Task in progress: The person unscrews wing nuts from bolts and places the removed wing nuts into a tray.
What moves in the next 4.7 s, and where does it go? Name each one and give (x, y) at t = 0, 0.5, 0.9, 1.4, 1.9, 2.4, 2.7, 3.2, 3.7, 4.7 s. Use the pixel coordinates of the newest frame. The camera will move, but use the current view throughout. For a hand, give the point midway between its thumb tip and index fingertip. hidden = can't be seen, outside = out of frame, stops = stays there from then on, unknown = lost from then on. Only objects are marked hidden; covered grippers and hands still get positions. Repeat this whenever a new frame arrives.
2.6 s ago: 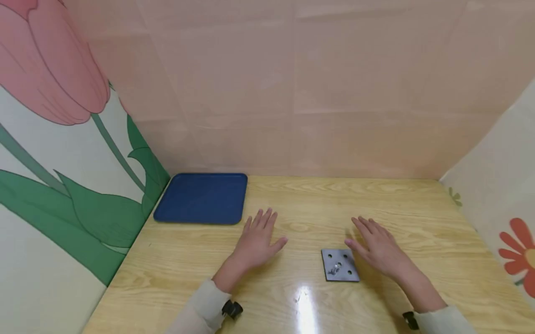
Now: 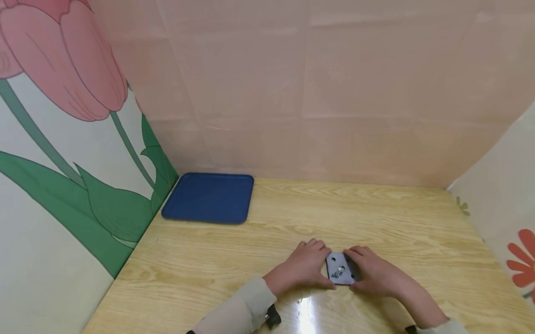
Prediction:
square metal plate with bolt: (343, 268) (336, 265) (328, 261) (316, 257) (308, 255) (302, 252) (300, 251) stops
metal wing nut: (339, 273) (331, 269) (323, 265) (311, 262) (303, 260) (300, 258) stops
left hand: (343, 272) (336, 267) (327, 261) (314, 250) (311, 252) (305, 249) stops
right hand: (356, 270) (349, 266) (342, 262) (331, 258) (323, 257) (316, 256) (311, 261) (310, 260) (308, 262) (308, 258)

